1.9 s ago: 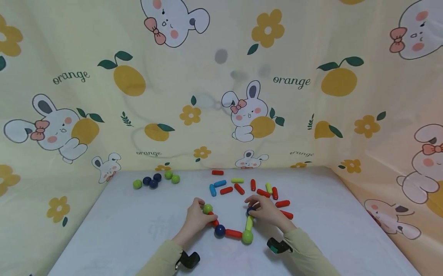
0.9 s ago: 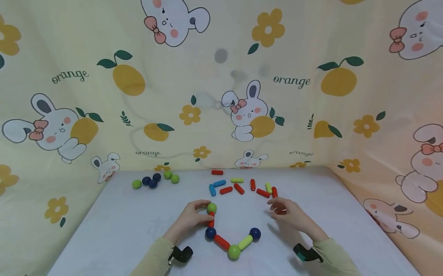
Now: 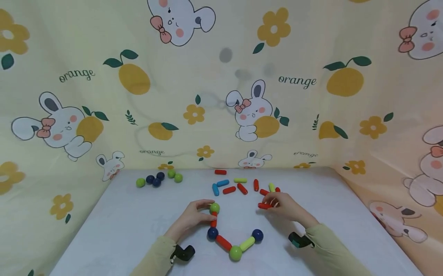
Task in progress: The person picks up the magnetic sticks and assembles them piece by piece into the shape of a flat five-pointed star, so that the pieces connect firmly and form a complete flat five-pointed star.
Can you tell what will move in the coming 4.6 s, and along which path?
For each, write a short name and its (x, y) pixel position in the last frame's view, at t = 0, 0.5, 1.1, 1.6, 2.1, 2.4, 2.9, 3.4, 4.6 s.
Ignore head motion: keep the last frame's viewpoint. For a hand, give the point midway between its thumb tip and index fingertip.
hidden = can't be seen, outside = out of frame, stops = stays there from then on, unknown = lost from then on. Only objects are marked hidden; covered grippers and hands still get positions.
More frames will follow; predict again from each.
magnetic stick and ball assembly: (224, 243) (224, 243) (223, 243) (224, 244) (224, 245) (225, 244) (235, 239) (240, 240) (239, 240)
red magnetic stick: (265, 206) (235, 204) (227, 206) (227, 208) (226, 208) (223, 208) (217, 212) (216, 218) (215, 216)
left hand: (220, 209) (219, 209) (219, 209) (220, 205) (220, 205) (218, 206) (216, 217) (220, 224) (218, 219)
right hand: (268, 206) (238, 203) (230, 206) (240, 205) (257, 231) (258, 231) (258, 209) (252, 200) (223, 222)

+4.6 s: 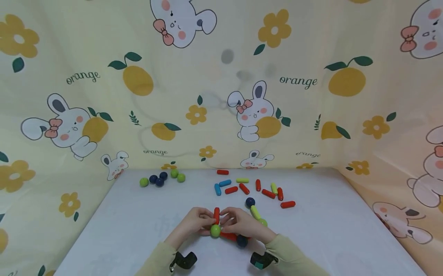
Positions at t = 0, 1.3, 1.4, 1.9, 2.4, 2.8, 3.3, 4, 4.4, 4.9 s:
dark blue magnetic ball: (160, 182) (160, 182) (160, 182) (160, 182) (162, 184) (165, 185) (191, 193) (212, 204) stops
left hand: (220, 219) (160, 173) (158, 172) (161, 173) (168, 182) (171, 183) (197, 190) (218, 198) (221, 199) (222, 206)
right hand: (225, 221) (221, 221) (221, 221) (221, 222) (221, 222) (221, 222) (221, 222) (220, 222) (221, 222) (245, 194)

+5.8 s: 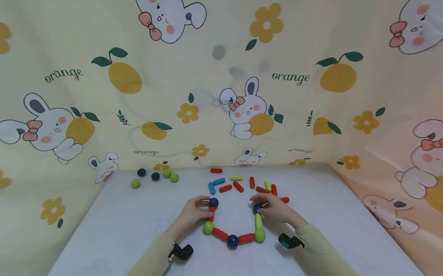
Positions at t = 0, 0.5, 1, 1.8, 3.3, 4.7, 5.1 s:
magnetic stick and ball assembly: (233, 240) (231, 242) (231, 242) (230, 241) (232, 243) (236, 229) (236, 229)
red magnetic stick: (283, 200) (283, 200) (281, 202) (238, 202) (232, 206) (237, 209) (237, 210)
dark blue magnetic ball: (213, 202) (218, 202) (218, 202) (219, 202) (219, 204) (225, 204) (225, 205)
left hand: (217, 205) (220, 204) (220, 204) (220, 203) (225, 202) (227, 201) (216, 216)
right hand: (257, 205) (279, 198) (284, 202) (242, 201) (264, 203) (252, 209) (252, 209)

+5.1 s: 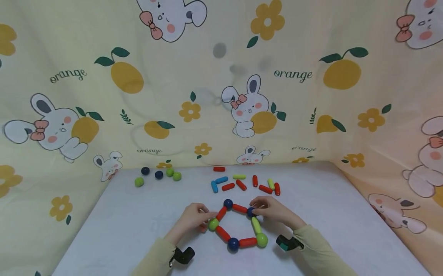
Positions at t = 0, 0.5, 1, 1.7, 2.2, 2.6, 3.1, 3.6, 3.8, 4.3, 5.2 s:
magnetic stick and ball assembly: (238, 227) (236, 226) (233, 227) (231, 226) (222, 225) (216, 223) (213, 223) (203, 219) stops
red magnetic stick: (221, 214) (222, 211) (222, 210) (220, 210) (213, 208) (206, 207) (203, 207) (194, 204) (192, 203) stops
red magnetic stick: (239, 209) (242, 209) (241, 210) (238, 209) (231, 207) (224, 206) (221, 206) (212, 202) (209, 200) stops
red magnetic stick: (265, 189) (265, 189) (265, 189) (265, 189) (265, 189) (265, 189) (265, 189) (253, 199) (243, 204) (228, 208) (230, 209)
dark blue magnetic ball: (228, 204) (231, 203) (232, 203) (228, 201) (221, 199) (214, 199) (211, 199) (202, 196) (200, 194) stops
left hand: (218, 214) (220, 215) (220, 216) (218, 216) (210, 213) (203, 212) (200, 213) (191, 209) (189, 207) stops
right hand: (254, 208) (253, 211) (253, 214) (252, 212) (248, 206) (267, 186) (266, 188) (254, 199) (244, 204) (230, 207) (281, 185)

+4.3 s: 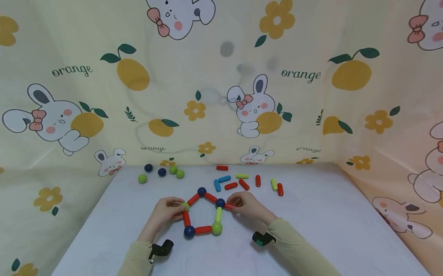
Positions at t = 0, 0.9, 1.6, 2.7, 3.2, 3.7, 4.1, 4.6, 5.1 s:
red magnetic stick: (280, 189) (280, 189) (281, 189) (284, 199) (268, 204) (242, 216) (230, 223) stops
right hand: (233, 206) (284, 186) (283, 189) (286, 200) (270, 204) (243, 216) (232, 223) (232, 224) (237, 221)

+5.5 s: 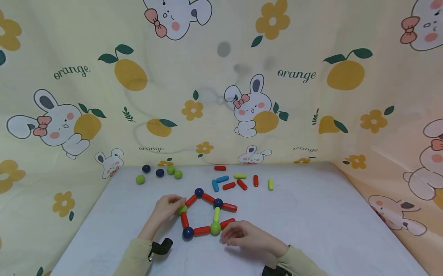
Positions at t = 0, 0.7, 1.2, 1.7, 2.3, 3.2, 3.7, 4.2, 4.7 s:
magnetic stick and ball assembly: (201, 215) (201, 221) (213, 222) (224, 228) (239, 231) (241, 229) (242, 228) stops
red magnetic stick: (191, 201) (185, 212) (196, 227) (215, 244) (244, 250) (246, 248) (248, 247) stops
red magnetic stick: (208, 198) (202, 202) (201, 209) (206, 224) (224, 240) (225, 240) (227, 239) stops
red magnetic stick: (230, 207) (225, 202) (217, 194) (209, 201) (210, 218) stops
red magnetic stick: (228, 223) (230, 217) (230, 200) (225, 200) (221, 206) stops
dark blue magnetic ball: (199, 192) (190, 201) (189, 216) (201, 239) (230, 255) (232, 254) (235, 253) stops
left hand: (189, 199) (187, 198) (192, 207) (204, 225) (225, 240) (150, 166) (139, 165) (142, 166) (136, 167)
right hand: (228, 238) (230, 225) (241, 212) (249, 220) (259, 212) (259, 210) (260, 207) stops

